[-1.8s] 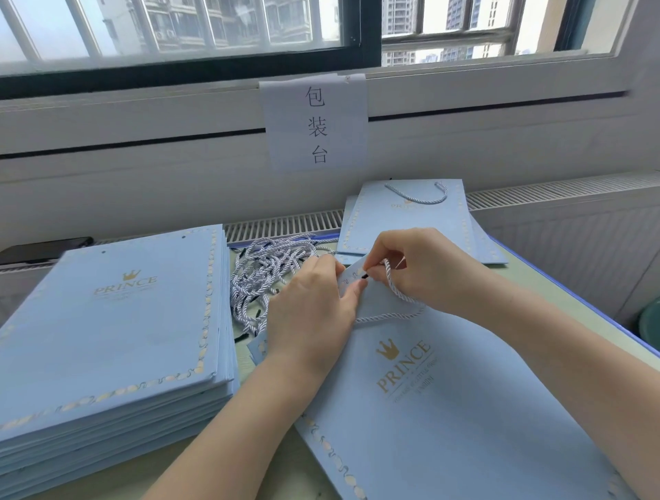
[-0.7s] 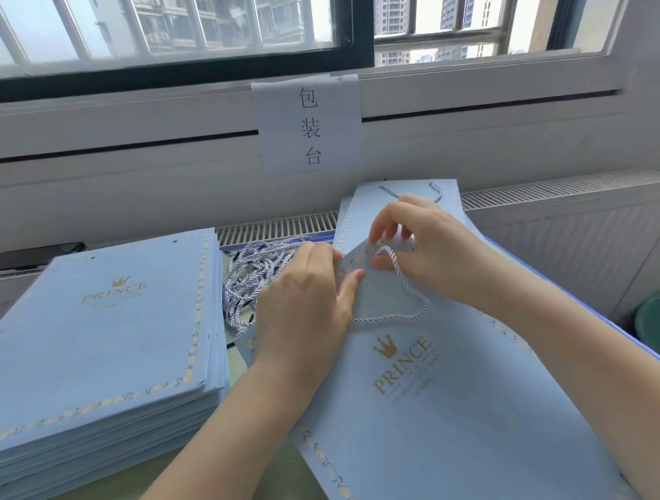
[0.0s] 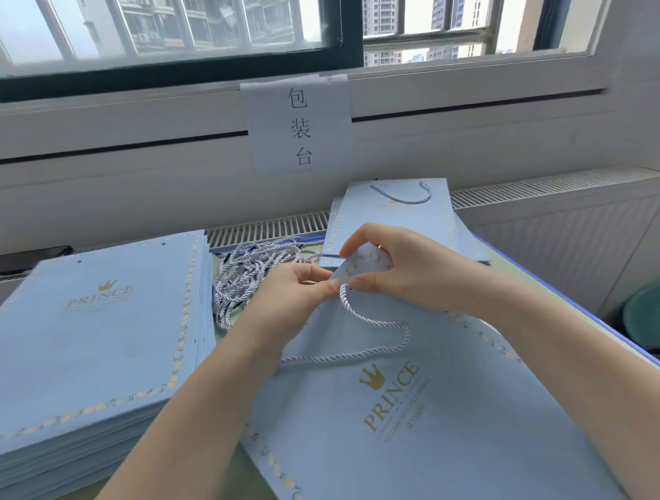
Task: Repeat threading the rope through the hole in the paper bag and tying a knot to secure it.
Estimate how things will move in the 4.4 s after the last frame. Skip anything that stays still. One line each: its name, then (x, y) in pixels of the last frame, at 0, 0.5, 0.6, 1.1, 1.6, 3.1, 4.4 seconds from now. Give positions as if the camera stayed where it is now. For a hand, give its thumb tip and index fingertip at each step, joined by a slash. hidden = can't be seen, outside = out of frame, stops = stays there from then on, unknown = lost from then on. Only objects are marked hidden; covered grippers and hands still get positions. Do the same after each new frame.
silver twisted rope handle: (397, 342) (405, 350) (407, 351) (406, 354) (406, 363) (407, 358) (416, 368)
left hand: (348, 279)/(347, 285) (339, 288)/(352, 282) (341, 288)/(353, 281) (353, 289)/(351, 293) (349, 294)/(353, 286) (345, 286)/(358, 284) (317, 301)/(347, 286)
right hand: (342, 279)/(337, 254) (349, 268)/(339, 249) (353, 265)/(340, 248) (349, 272)/(339, 256) (348, 269)/(334, 255) (343, 260)/(333, 249) (333, 278)/(342, 241)

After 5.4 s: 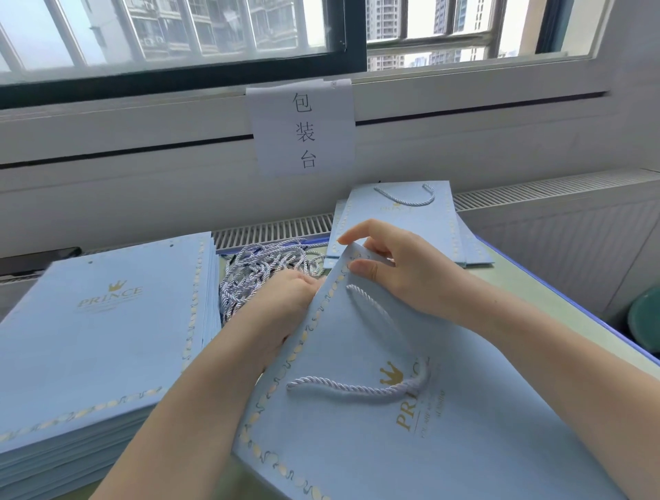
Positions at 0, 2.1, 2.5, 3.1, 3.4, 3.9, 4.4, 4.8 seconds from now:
light blue PRINCE paper bag: (438, 407) (334, 204) (383, 238) (411, 258) (408, 269) (416, 369) (422, 372) (439, 376)
silver twisted rope handle: hidden (399, 485) (399, 485) outside (385, 467) (336, 404) (408, 342) (438, 346)
right hand: (347, 259)/(339, 242) (380, 219)/(358, 238) (430, 215)/(428, 225) (464, 209)/(454, 222) (443, 214)/(442, 234) (436, 279)/(457, 273) (379, 236)/(362, 240) (388, 248)/(364, 249)

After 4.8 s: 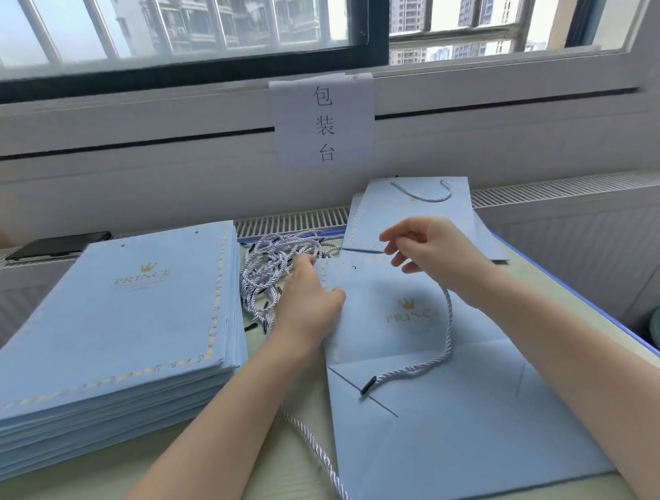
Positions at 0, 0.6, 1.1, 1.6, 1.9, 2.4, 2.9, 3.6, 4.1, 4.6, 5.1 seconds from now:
light blue PRINCE paper bag: (449, 366) (443, 367) (456, 378) (454, 380) (452, 381) (448, 380) (448, 379) (450, 387) (455, 390) stops
silver twisted rope handle: (449, 335) (448, 346) (445, 342) (449, 350) (452, 357) (453, 353) (445, 350) (446, 355) (447, 357) stops
left hand: (335, 288)/(316, 256) (345, 284)/(323, 252) (343, 276)/(335, 267) (333, 266)/(331, 262) (331, 262)/(331, 260) (331, 253)/(336, 251) (336, 253)/(340, 248) (337, 258)/(342, 251) (350, 261)/(348, 263) (350, 287)/(340, 274) (340, 288)/(346, 282)
right hand: (404, 241)/(380, 241) (378, 261)/(362, 264) (365, 252)/(349, 255) (361, 263)/(357, 266) (362, 268)/(361, 274) (354, 271)/(356, 270) (343, 267)/(343, 251) (354, 273)/(348, 271) (360, 275)/(345, 273) (360, 272)/(344, 272) (362, 262)/(353, 263)

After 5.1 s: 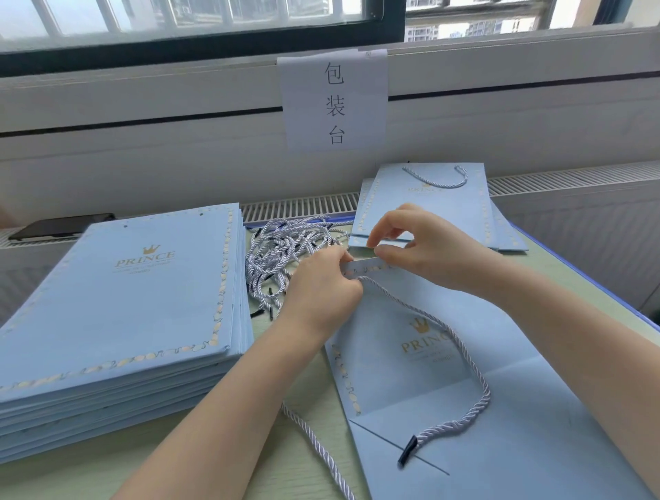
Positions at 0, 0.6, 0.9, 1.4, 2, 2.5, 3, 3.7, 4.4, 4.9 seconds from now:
light blue PRINCE paper bag: (472, 387) (471, 384) (474, 384) (475, 385) (478, 385) (474, 386) (474, 385) (473, 388) (469, 393) (455, 376)
silver twisted rope handle: (468, 356) (466, 353) (438, 306) (434, 211) (420, 231) (432, 243) (447, 215) (424, 287) (423, 301) (411, 288)
left hand: (350, 275)/(358, 269) (350, 280)/(361, 269) (355, 276)/(353, 266) (356, 284)/(353, 275) (354, 285)/(356, 280) (353, 262)/(343, 275) (381, 275)/(366, 265) (387, 263)/(374, 295) (380, 285)/(361, 275) (354, 260)/(341, 256)
right hand: (375, 249)/(366, 249) (386, 295)/(388, 298) (396, 251)/(394, 251) (452, 193)/(434, 196) (431, 217)/(416, 223) (440, 234)/(443, 242) (475, 185)/(464, 205) (438, 249)/(425, 266) (431, 247)/(429, 257) (415, 239)/(403, 244)

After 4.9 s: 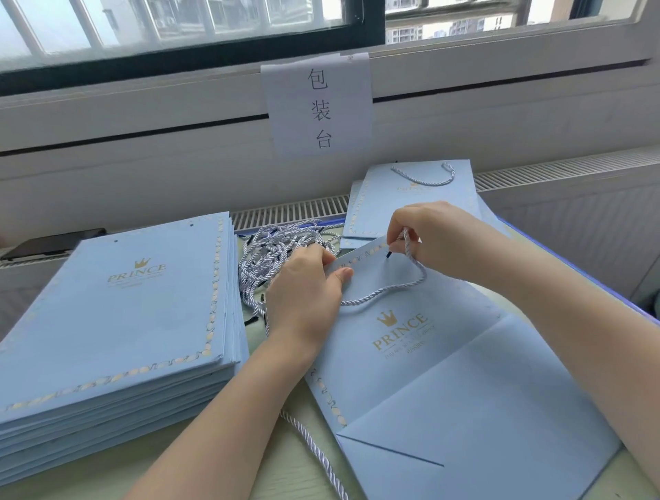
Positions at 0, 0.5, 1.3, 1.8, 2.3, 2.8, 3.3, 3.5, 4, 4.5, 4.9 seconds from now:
light blue PRINCE paper bag: (449, 371) (451, 370) (459, 379) (458, 382) (455, 377) (456, 375) (444, 376) (439, 371) (434, 314) (437, 230) (373, 179)
silver twisted rope handle: (402, 287) (403, 288) (417, 305) (421, 309) (415, 300) (414, 303) (389, 301) (380, 245) (403, 222) (440, 171) (402, 128)
left hand: (345, 263)/(332, 259) (344, 254)/(332, 254) (361, 263)/(349, 261) (361, 269)/(350, 265) (357, 266)/(344, 261) (353, 269)/(340, 263) (341, 261)/(329, 258) (331, 253)/(320, 254) (320, 241)/(305, 216) (421, 295)/(379, 231) (318, 249)/(327, 205)
right hand: (403, 238)/(392, 244) (399, 244)/(386, 249) (398, 261)/(399, 259) (410, 262)/(400, 262) (404, 250)/(390, 255) (399, 251)/(382, 233) (384, 250)/(390, 268) (392, 219)/(378, 220) (433, 194)/(429, 204) (504, 157)/(502, 155) (420, 156)/(401, 171)

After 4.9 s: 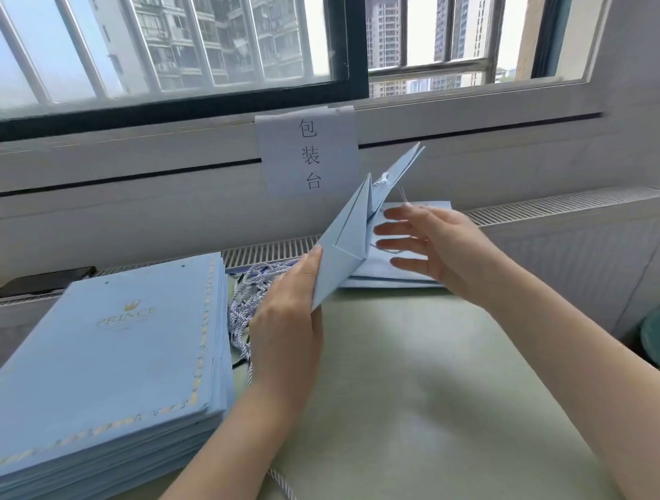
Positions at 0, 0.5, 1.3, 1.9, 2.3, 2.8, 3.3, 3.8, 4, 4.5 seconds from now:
light blue PRINCE paper bag: (356, 227) (304, 229) (390, 248) stops
silver twisted rope handle: (403, 196) (320, 194) (404, 224) stops
silver twisted rope handle: (280, 481) (280, 481) (280, 481) (280, 481) (322, 386) (351, 278) (356, 260) (331, 286) (327, 301) (330, 310)
light blue PRINCE paper bag: (111, 347) (111, 347) (111, 347) (111, 347) (111, 347) (111, 347) (111, 347) (111, 347) (111, 347) (96, 359)
left hand: (306, 292)/(313, 250) (314, 258)/(332, 256) (304, 306)/(293, 287) (277, 307)/(294, 285) (288, 304)/(297, 286) (356, 298)/(340, 299) (308, 270)/(328, 287) (282, 245)/(286, 246) (217, 288)/(201, 287) (210, 308)/(200, 315)
right hand: (399, 206)/(382, 219) (368, 253)/(356, 254) (457, 238)/(460, 221) (282, 425)/(276, 431) (326, 374)/(321, 378) (367, 271)/(355, 274) (385, 227)/(373, 229) (337, 286)/(327, 304) (329, 302)/(323, 321) (328, 311)/(324, 327)

